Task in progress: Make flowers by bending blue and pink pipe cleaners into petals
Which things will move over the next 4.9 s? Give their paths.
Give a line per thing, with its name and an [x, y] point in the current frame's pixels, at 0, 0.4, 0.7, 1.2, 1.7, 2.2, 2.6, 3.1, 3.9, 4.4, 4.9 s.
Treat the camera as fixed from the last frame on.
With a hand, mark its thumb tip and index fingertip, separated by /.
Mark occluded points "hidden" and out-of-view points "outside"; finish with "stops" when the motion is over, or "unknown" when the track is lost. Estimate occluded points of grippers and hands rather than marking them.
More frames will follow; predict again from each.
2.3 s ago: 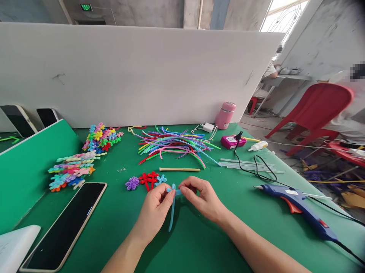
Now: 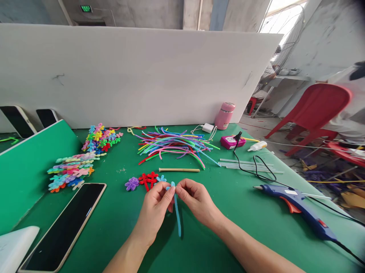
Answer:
left hand: [174, 187]/[174, 196] [173, 187]/[174, 193] [175, 188]/[175, 194] [174, 188]/[173, 195] [177, 189]/[175, 197] [174, 190]/[171, 203] [174, 192]/[174, 203] [180, 188]/[173, 200] [177, 187]/[173, 199] [178, 187]/[174, 199] [180, 191]/[179, 201]
right hand: [177, 187]/[179, 196] [174, 191]/[177, 198] [175, 189]/[179, 200] [177, 187]/[180, 198] [177, 189]/[181, 199] [176, 192]/[179, 199] [178, 193]/[184, 200] [180, 192]/[182, 200] [181, 192]/[177, 191] [182, 194]/[178, 190] [183, 195]/[181, 198]

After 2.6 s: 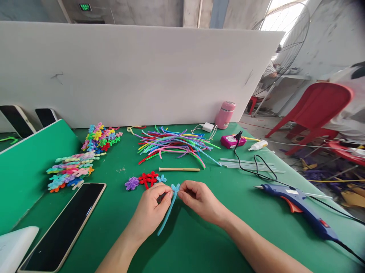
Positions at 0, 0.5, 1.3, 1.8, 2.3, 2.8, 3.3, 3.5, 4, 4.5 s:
left hand: [174, 192]/[174, 203] [180, 188]/[173, 200] [177, 187]/[173, 199] [178, 187]/[174, 198] [180, 190]/[179, 201] [181, 196]/[184, 204] [178, 187]/[173, 198] [180, 188]/[174, 201] [180, 195]/[181, 204] [180, 188]/[179, 197]
right hand: [179, 193]/[184, 200] [181, 192]/[182, 200] [182, 192]/[178, 191] [182, 194]/[178, 189] [183, 195]/[181, 198] [181, 194]/[184, 199] [181, 195]/[176, 191] [181, 196]/[178, 195] [180, 191]/[186, 199] [181, 185]/[187, 194]

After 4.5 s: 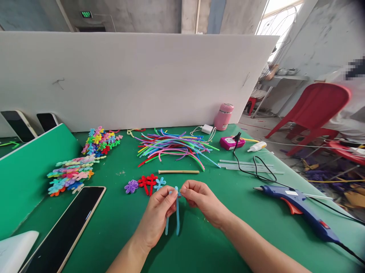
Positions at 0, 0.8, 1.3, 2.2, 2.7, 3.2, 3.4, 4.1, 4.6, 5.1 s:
light blue pipe cleaner with petal loops: [177, 197] [176, 198] [169, 192] [176, 207] [179, 211] [175, 212] [175, 208] [176, 197] [173, 204] [171, 198]
left hand: [179, 191]/[178, 200] [184, 197]/[178, 204] [173, 186]/[174, 191] [178, 192]/[172, 205] [180, 198]/[171, 213] [179, 194]/[173, 210] [178, 193]/[170, 209] [174, 192]/[169, 205] [175, 194]/[170, 204] [170, 188]/[166, 197]
right hand: [179, 188]/[186, 196] [178, 191]/[182, 198] [173, 196]/[175, 200] [176, 203]/[182, 209] [176, 208]/[185, 212] [174, 211]/[185, 214] [174, 209]/[183, 213] [177, 198]/[185, 206] [173, 203]/[177, 212] [177, 201]/[171, 192]

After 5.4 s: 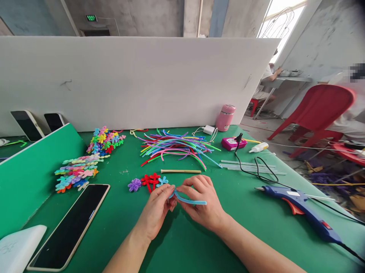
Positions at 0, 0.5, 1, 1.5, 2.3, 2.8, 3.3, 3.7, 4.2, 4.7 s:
light blue pipe cleaner with petal loops: [176, 194] [178, 194] [183, 189] [182, 188] [180, 188] [182, 189] [183, 187] [181, 188] [177, 194] [180, 187]
left hand: [175, 186]/[173, 198] [178, 188]/[175, 200] [179, 189]/[176, 203] [181, 191]/[181, 203] [180, 182]/[173, 195] [181, 183]/[179, 193] [181, 185]/[179, 196] [179, 182]/[180, 194] [178, 186]/[174, 198] [177, 183]/[176, 193]
right hand: [179, 197]/[177, 191] [180, 195]/[180, 194] [182, 191]/[183, 198] [180, 190]/[185, 199] [183, 189]/[181, 182] [183, 192]/[183, 192] [184, 189]/[187, 197] [183, 187]/[185, 196] [178, 196]/[178, 202] [181, 189]/[183, 196]

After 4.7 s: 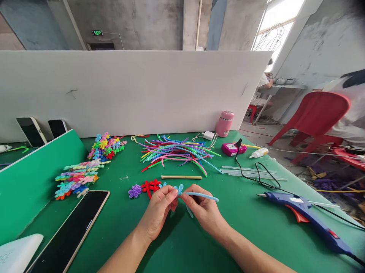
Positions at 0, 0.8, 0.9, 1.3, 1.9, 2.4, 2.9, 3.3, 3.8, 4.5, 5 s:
light blue pipe cleaner with petal loops: [181, 193] [174, 195] [173, 195] [178, 198] [180, 194] [177, 194] [177, 192] [177, 193] [178, 185] [183, 194] [184, 197]
left hand: [178, 189]/[177, 199] [175, 189]/[168, 196] [175, 189]/[169, 197] [177, 191]/[173, 200] [179, 191]/[178, 203] [173, 185]/[175, 197] [174, 189]/[174, 193] [175, 189]/[175, 194] [179, 191]/[181, 189] [188, 197]/[185, 208] [189, 202]/[186, 209]
right hand: [182, 195]/[184, 203] [182, 204]/[175, 202] [181, 202]/[174, 197] [179, 201]/[176, 194] [180, 194]/[182, 208] [179, 194]/[177, 207] [182, 191]/[183, 202] [181, 193]/[180, 197] [189, 184]/[189, 184] [182, 193]/[183, 199] [183, 193]/[187, 201]

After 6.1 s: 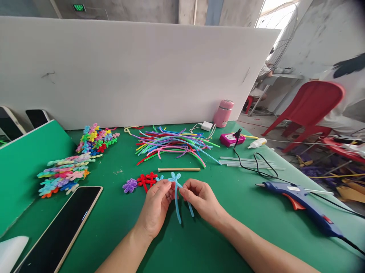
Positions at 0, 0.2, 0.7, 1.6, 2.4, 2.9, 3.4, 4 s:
light blue pipe cleaner with petal loops: [176, 185] [174, 191] [174, 192] [178, 190] [173, 187] [170, 182] [180, 188] [188, 184]
left hand: [172, 182]/[176, 186] [173, 182]/[174, 192] [174, 183]/[169, 194] [179, 185]/[175, 198] [172, 181]/[169, 192] [175, 183]/[176, 190] [185, 192]/[181, 201] [186, 193]/[187, 201]
right hand: [180, 189]/[185, 198] [178, 196]/[185, 204] [179, 193]/[176, 188] [180, 191]/[181, 198] [184, 181]/[184, 182] [182, 185]/[185, 189] [181, 188]/[182, 191] [188, 178]/[194, 188]

